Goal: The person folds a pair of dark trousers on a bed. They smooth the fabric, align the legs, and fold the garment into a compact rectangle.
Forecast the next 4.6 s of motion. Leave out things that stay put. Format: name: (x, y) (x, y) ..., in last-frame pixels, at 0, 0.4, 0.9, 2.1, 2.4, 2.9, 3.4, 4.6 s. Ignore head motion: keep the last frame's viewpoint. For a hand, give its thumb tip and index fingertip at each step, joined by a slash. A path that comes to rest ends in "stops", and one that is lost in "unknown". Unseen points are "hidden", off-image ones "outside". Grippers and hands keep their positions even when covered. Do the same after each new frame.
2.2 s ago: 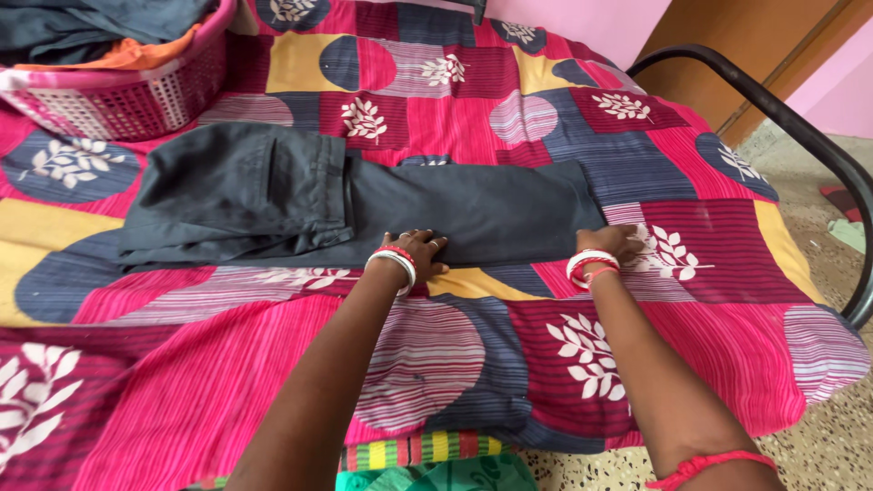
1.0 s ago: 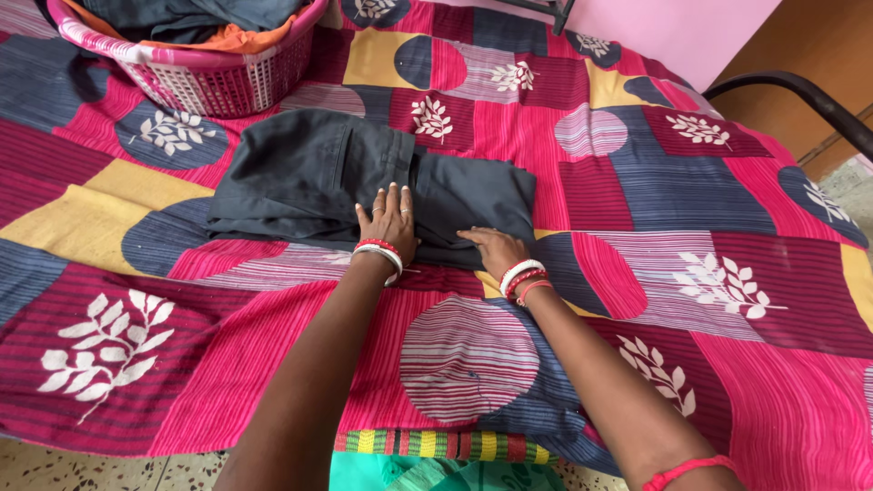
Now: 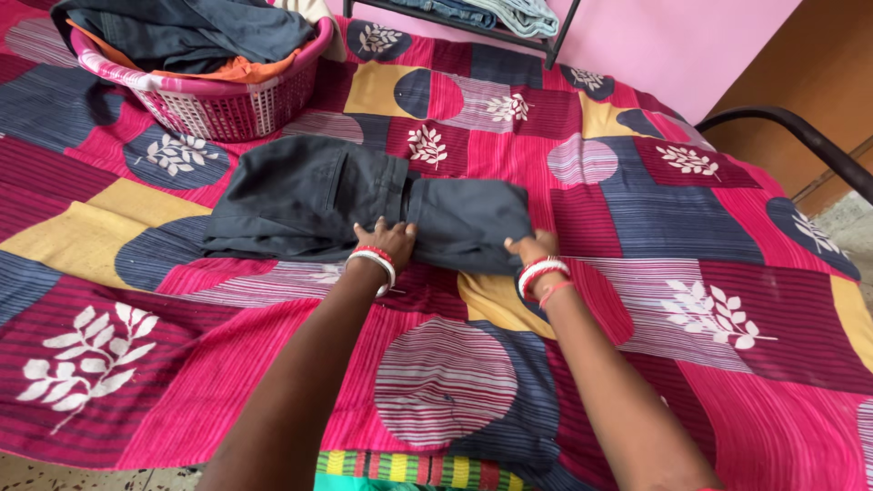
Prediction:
dark grey trousers: (371, 205) (410, 222) (402, 226) (395, 235) (394, 238) (400, 229) (405, 229) (361, 217)
left hand: (407, 241)/(412, 223) (475, 296)/(459, 255) (527, 266)/(526, 249) (536, 281)/(528, 244) (536, 283)/(528, 247) (526, 286)/(512, 256) (453, 261)/(436, 231) (386, 265)/(386, 257)
right hand: (507, 242)/(513, 238) (549, 268)/(566, 252) (559, 238)/(556, 232) (550, 206)/(551, 191) (553, 219)/(555, 210) (547, 250)/(550, 270) (536, 255)/(538, 243) (362, 250)/(360, 222)

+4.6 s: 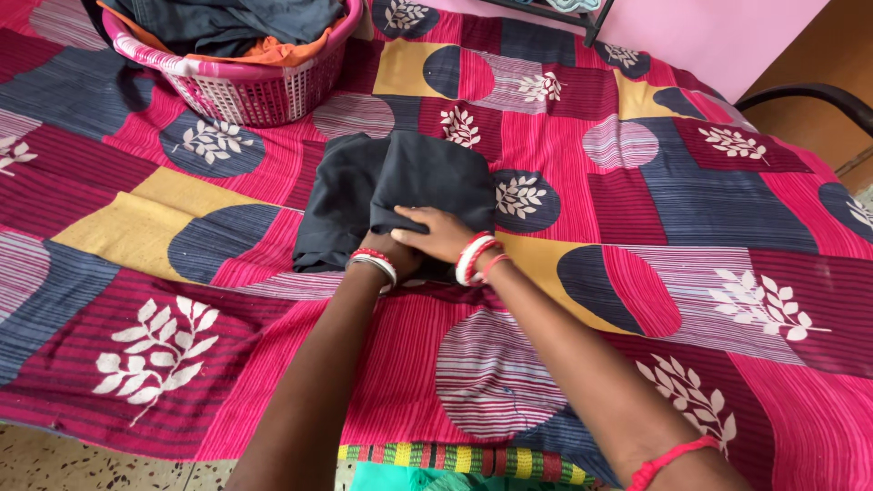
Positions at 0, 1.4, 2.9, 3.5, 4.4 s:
dark grey trousers: (398, 202) (430, 204) (481, 229) stops
left hand: (423, 251)/(422, 243) (363, 170)/(361, 154) (432, 175)/(412, 186) (425, 174)/(423, 159) (449, 210)/(450, 186)
right hand: (401, 235)/(398, 207) (492, 215)/(512, 196) (486, 232)/(506, 196) (484, 234)/(502, 198) (495, 173)/(493, 170)

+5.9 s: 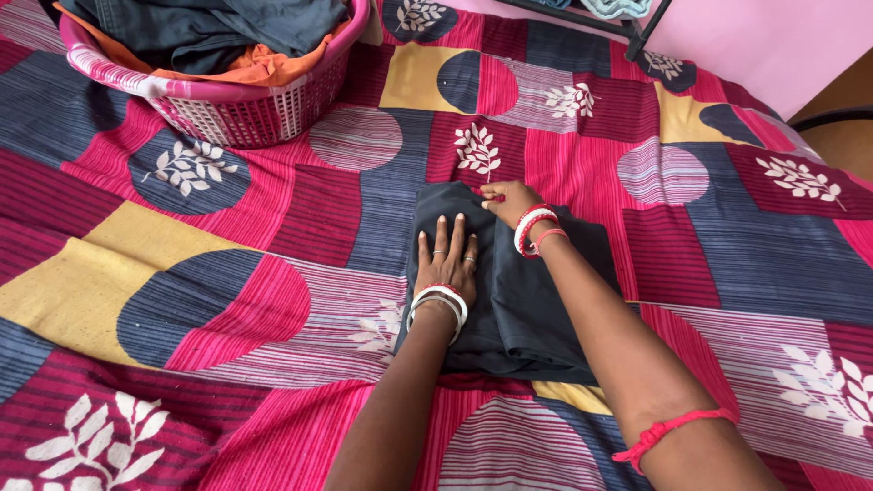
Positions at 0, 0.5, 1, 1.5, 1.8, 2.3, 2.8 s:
left hand: (471, 264)/(472, 232) (469, 265)/(472, 231) (472, 263)/(472, 231) (470, 266)/(472, 231) (470, 266)/(471, 231) (473, 276)/(468, 241) (457, 302)/(443, 264)
right hand: (486, 204)/(486, 188) (495, 191)/(493, 193) (496, 205)/(501, 205) (503, 202)/(506, 203) (511, 212)/(508, 198) (540, 271)/(546, 241) (576, 296)/(581, 277)

